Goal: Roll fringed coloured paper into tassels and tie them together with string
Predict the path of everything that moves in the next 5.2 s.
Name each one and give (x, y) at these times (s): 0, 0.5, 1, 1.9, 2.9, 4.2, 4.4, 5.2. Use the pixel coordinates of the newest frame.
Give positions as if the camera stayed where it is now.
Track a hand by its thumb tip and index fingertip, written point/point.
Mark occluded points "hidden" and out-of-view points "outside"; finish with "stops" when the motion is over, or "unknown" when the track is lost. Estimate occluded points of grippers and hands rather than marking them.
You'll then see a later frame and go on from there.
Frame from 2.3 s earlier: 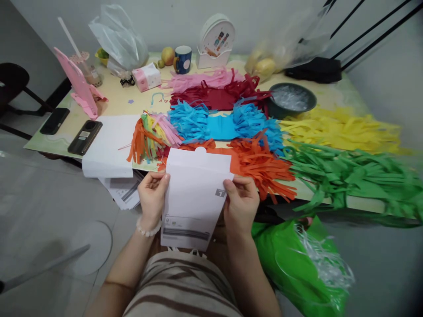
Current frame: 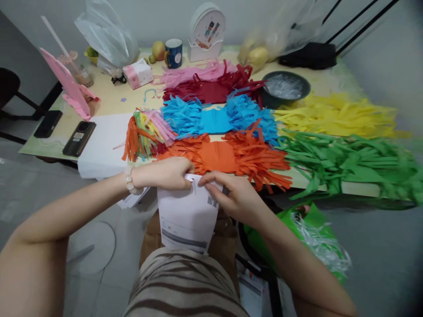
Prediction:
white printed cardboard tassel package: (187, 212) (200, 213) (210, 213) (194, 194) (166, 193) (116, 208) (111, 208) (96, 201)
left hand: (186, 183)/(182, 181) (205, 180)/(210, 181) (226, 189)/(221, 180) (211, 170)/(202, 170) (179, 169)/(168, 178) (117, 186)/(124, 188) (106, 192)/(118, 193) (117, 181)/(117, 188)
right hand: (207, 185)/(199, 187) (226, 184)/(218, 185) (237, 186)/(227, 185) (207, 184)/(206, 177) (197, 188)/(195, 182) (124, 193)/(136, 199) (121, 195)/(134, 202) (130, 166)/(125, 161)

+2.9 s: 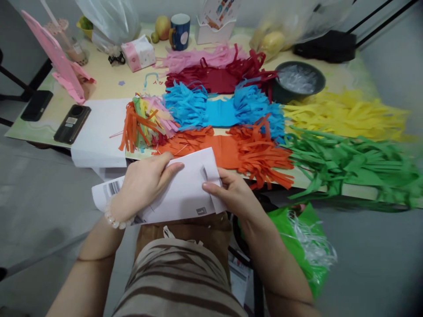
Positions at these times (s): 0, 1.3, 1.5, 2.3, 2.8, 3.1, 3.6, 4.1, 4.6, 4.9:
white printed cardboard tassel package: (165, 188) (111, 201) (106, 201) (90, 192) (90, 189) (89, 189) (90, 188) (91, 188) (94, 188) (95, 187)
left hand: (181, 163)/(168, 172) (113, 177)/(120, 180) (101, 183)/(114, 185) (113, 172)/(113, 179) (111, 170)/(110, 180) (110, 169)/(110, 179) (110, 169)/(110, 178) (108, 167)/(110, 177) (109, 167)/(113, 174) (109, 167)/(114, 174)
right hand: (199, 185)/(197, 177) (119, 186)/(133, 192) (117, 187)/(131, 195) (127, 156)/(122, 151) (127, 144)/(123, 136) (125, 138)/(119, 133) (127, 135)/(121, 131) (127, 134)/(122, 129) (127, 134)/(120, 132) (125, 136)/(118, 132)

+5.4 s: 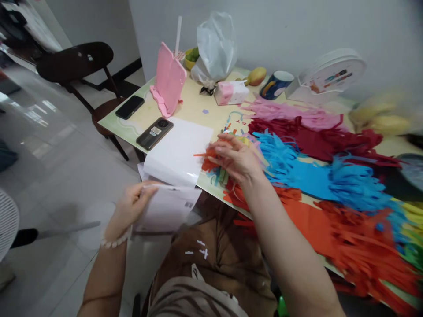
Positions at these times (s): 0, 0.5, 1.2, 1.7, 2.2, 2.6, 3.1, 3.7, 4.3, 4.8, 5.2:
white printed cardboard tassel package: (165, 208) (196, 218) (215, 236) (204, 226) (181, 157) (181, 155) (187, 155) (195, 156) (206, 185) (241, 238) (260, 251)
bunch of multicoloured paper tassels: (235, 158) (235, 158) (235, 158) (235, 158) (233, 152) (240, 158) (233, 205) (223, 197) (255, 235) hidden hidden
left hand: (158, 186)/(165, 187) (171, 188)/(176, 183) (189, 210)/(191, 201) (148, 178)/(151, 170) (188, 178)/(179, 163) (188, 180)/(191, 170) (194, 175)/(195, 165) (200, 180)/(203, 170) (169, 157)/(165, 149) (204, 209)/(204, 181) (205, 218)/(202, 189)
right hand: (215, 149)/(220, 138) (206, 204)/(213, 185) (215, 206)/(231, 183) (231, 239)/(215, 210) (217, 150)/(225, 133) (244, 162)/(232, 141) (227, 214)/(207, 199) (217, 196)/(203, 182) (234, 227)/(220, 208) unknown

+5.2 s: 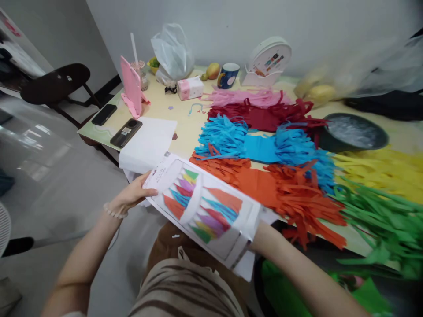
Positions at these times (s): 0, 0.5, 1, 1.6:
white printed cardboard tassel package: (204, 210) (247, 175) (214, 199) (218, 221)
left hand: (156, 191)/(161, 172) (194, 209)/(189, 192) (206, 212)/(200, 204) (205, 234)/(202, 222)

